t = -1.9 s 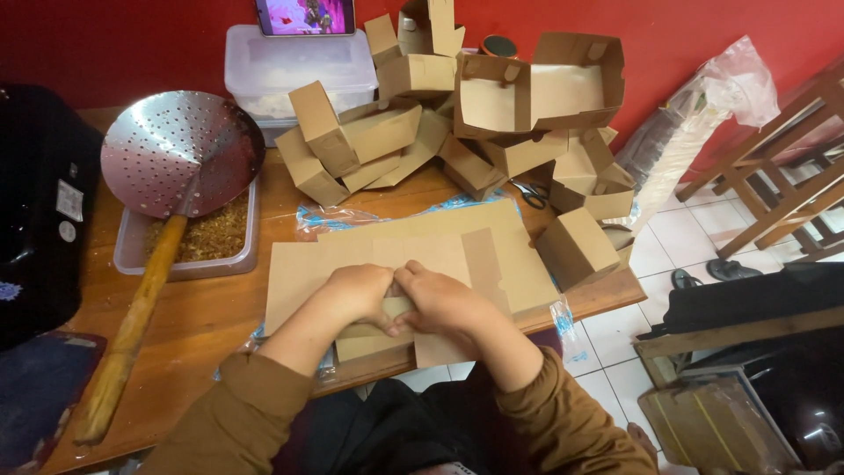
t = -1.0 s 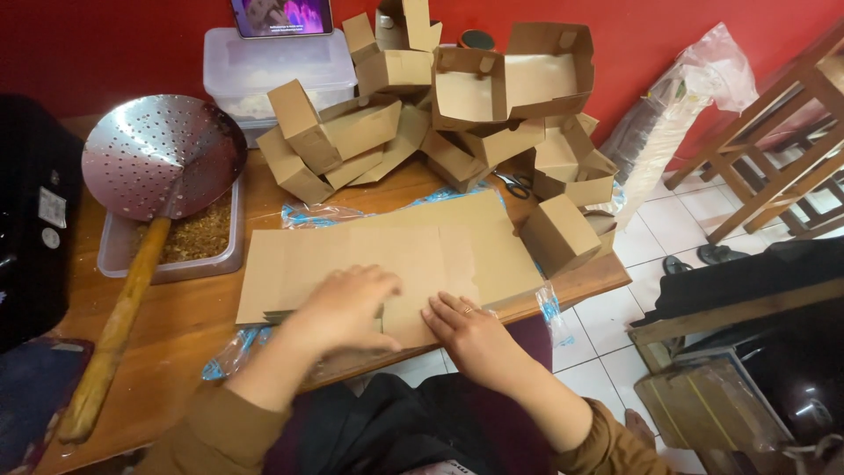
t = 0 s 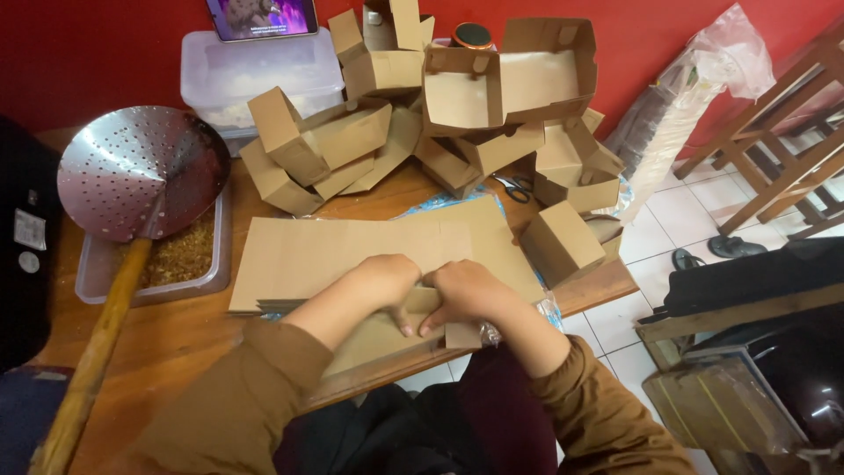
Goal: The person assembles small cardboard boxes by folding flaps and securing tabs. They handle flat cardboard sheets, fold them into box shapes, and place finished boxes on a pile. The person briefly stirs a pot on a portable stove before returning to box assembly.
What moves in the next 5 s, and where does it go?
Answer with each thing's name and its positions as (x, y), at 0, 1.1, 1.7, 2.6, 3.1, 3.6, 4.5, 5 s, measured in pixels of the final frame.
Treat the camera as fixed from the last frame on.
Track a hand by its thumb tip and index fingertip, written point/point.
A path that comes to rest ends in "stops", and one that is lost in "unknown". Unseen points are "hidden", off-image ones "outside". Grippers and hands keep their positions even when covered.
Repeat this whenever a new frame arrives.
brown cardboard box blank: (356, 270) (365, 267) (363, 292) (360, 294) (370, 309) (374, 308) (374, 309) (376, 317)
stack of creased cardboard blanks: (356, 274) (365, 271) (362, 296) (360, 298) (370, 313) (374, 312) (374, 313) (376, 321)
left hand: (407, 337)/(403, 293) (402, 316)/(407, 284) (415, 338)/(417, 311) (415, 340)/(421, 314) (424, 368)/(425, 357) (419, 292)/(410, 256) (418, 294)/(412, 263) (409, 287)/(411, 258)
right hand: (422, 336)/(428, 294) (429, 317)/(440, 281) (475, 336)/(468, 334) (459, 332)/(457, 325) (462, 263)/(460, 246) (458, 264)/(463, 246) (474, 308)/(466, 297) (448, 294)/(454, 243)

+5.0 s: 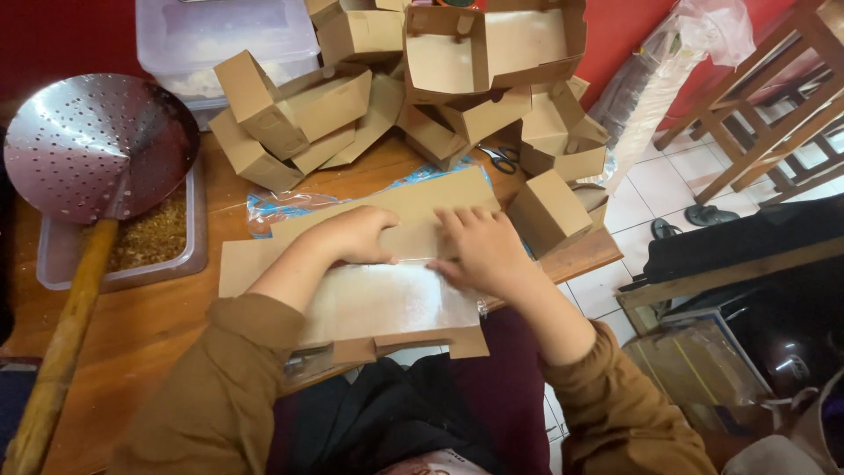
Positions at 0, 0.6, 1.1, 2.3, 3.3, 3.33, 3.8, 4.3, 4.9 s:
brown cardboard box blank: (363, 293) (364, 276) (365, 277) (399, 274) (402, 277) (402, 276) (405, 279) (401, 278) (398, 253)
stack of creased cardboard blanks: (363, 297) (366, 280) (367, 280) (401, 277) (405, 280) (405, 280) (408, 281) (404, 280) (401, 255)
left hand: (395, 262)/(396, 233) (405, 251)/(408, 246) (399, 292)/(401, 264) (349, 264)/(336, 236) (344, 252)/(344, 244) (344, 254)/(345, 247) (332, 275)/(344, 262) (301, 282)/(323, 253) (297, 266)/(292, 231)
right hand: (435, 267)/(439, 215) (428, 255)/(428, 253) (427, 266)/(423, 251) (393, 257)/(389, 249) (365, 255)/(364, 250) (365, 256)/(364, 251) (357, 270)/(359, 259) (363, 264)/(360, 256) (341, 249)/(338, 249)

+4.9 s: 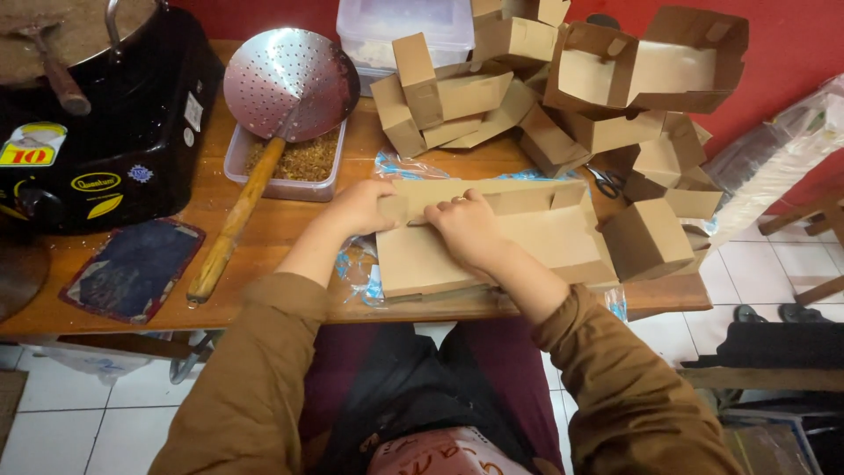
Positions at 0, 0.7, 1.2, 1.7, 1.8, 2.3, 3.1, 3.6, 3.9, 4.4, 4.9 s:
brown cardboard box blank: (488, 240) (490, 244) (495, 239) (492, 238) (494, 237) (504, 236) (547, 172) (487, 188) (480, 235) (529, 209) (531, 233)
stack of creased cardboard blanks: (488, 244) (490, 248) (497, 244) (493, 244) (495, 243) (507, 242) (472, 245) (533, 279) stops
left hand: (398, 226)/(401, 196) (386, 255)/(399, 236) (394, 244)/(372, 218) (415, 251)/(389, 205) (417, 251)/(389, 206) (406, 233)/(384, 197) (396, 263)/(404, 209) (500, 200)/(509, 92) (544, 194)/(558, 177) (544, 69)/(528, 89) (525, 218)/(514, 239)
right hand: (440, 222)/(437, 222) (435, 224)/(439, 224) (435, 216)/(440, 193) (413, 268)/(410, 216) (415, 269)/(410, 216) (413, 236)/(411, 211) (566, 172)/(558, 157) (586, 210)/(578, 192) (629, 179)/(633, 132) (541, 207)/(545, 136) (568, 237)/(570, 234)

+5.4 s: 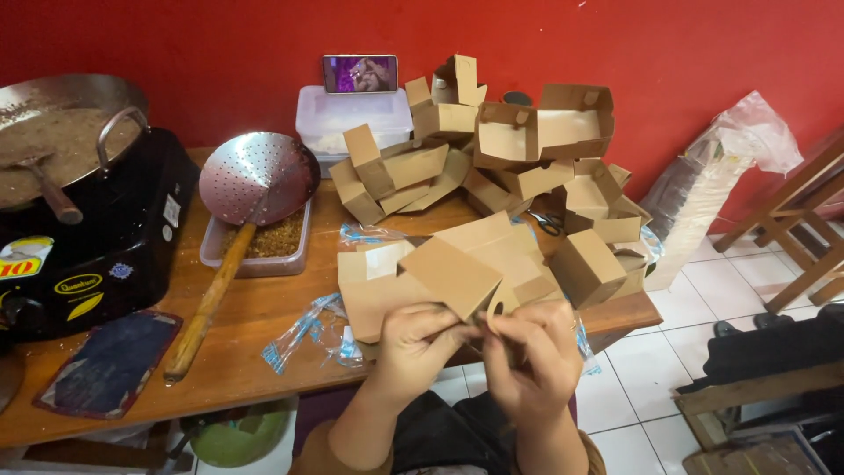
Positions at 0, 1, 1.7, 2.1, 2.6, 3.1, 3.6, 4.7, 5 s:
brown cardboard box blank: (462, 284) (458, 277) (413, 257) (411, 248) (407, 265) (409, 231) (404, 245) (402, 244) (399, 254)
left hand: (480, 328)/(486, 331) (462, 340)/(473, 336) (427, 323)/(434, 288) (416, 298)/(410, 274) (327, 276)/(330, 268) (370, 287)/(364, 290) (467, 295)/(467, 290) (457, 283)/(457, 278) (458, 280)/(454, 273)
right hand: (490, 323)/(493, 318) (485, 346)/(491, 340) (441, 312)/(460, 325) (416, 305)/(409, 308) (472, 248)/(471, 235) (428, 242)/(420, 243) (499, 279)/(497, 286) (475, 272)/(474, 271) (476, 273)/(476, 273)

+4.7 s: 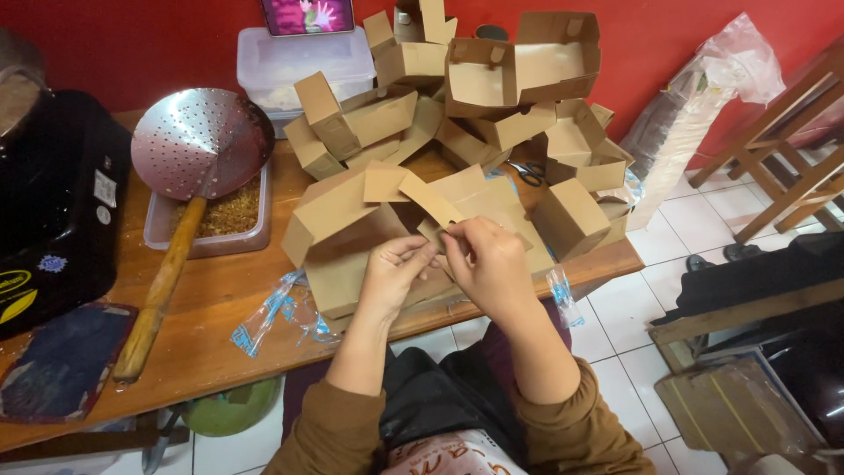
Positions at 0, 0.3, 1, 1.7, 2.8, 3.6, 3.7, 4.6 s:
brown cardboard box blank: (369, 211) (367, 222) (364, 233) (354, 218) (369, 191) (373, 247) (365, 246) (363, 266)
left hand: (433, 247)/(432, 242) (433, 244)/(429, 237) (432, 259)/(431, 245) (420, 265)/(418, 251) (435, 267)/(424, 250) (401, 238)/(385, 218) (399, 233)/(370, 211) (416, 250)/(393, 237)
right hand: (449, 237)/(448, 236) (451, 238)/(450, 238) (455, 250)/(459, 255) (435, 265)/(436, 263) (413, 258)/(440, 201) (462, 237)/(462, 233) (448, 234)/(449, 231) (428, 238)/(429, 245)

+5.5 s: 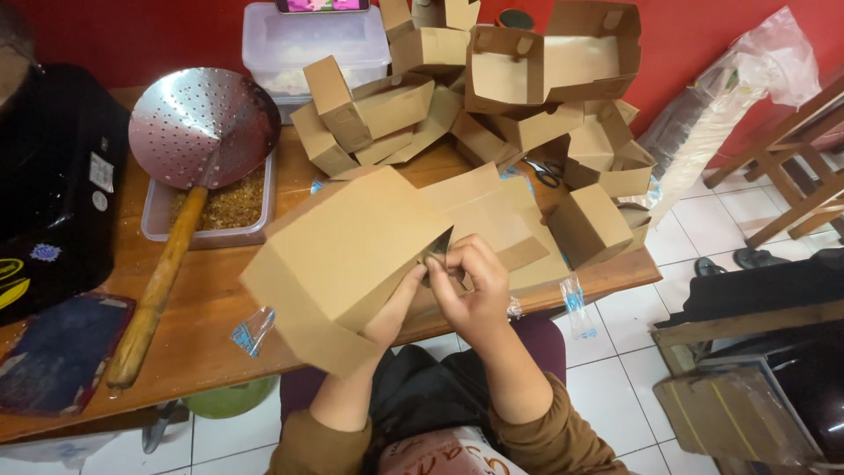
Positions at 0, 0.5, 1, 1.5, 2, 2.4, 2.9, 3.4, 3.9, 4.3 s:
brown cardboard box blank: (350, 264) (354, 277) (351, 278) (349, 281) (347, 278) (340, 274) (411, 271) (400, 237) (392, 281) (400, 277)
left hand: (429, 268)/(379, 246) (427, 269)/(386, 236) (417, 278)/(387, 240) (404, 284)/(388, 243) (393, 290)/(389, 247) (389, 276)/(352, 246) (366, 289)/(379, 254) (416, 306)/(395, 196) (403, 303)/(396, 299) (410, 289)/(417, 285)
right hand: (430, 257)/(434, 267) (432, 256)/(434, 263) (435, 267)/(439, 266) (429, 269)/(432, 272) (420, 273)/(422, 273) (405, 290)/(394, 284) (478, 260)/(476, 238) (427, 264)/(424, 244) (439, 279)/(468, 277) (410, 272)/(457, 253)

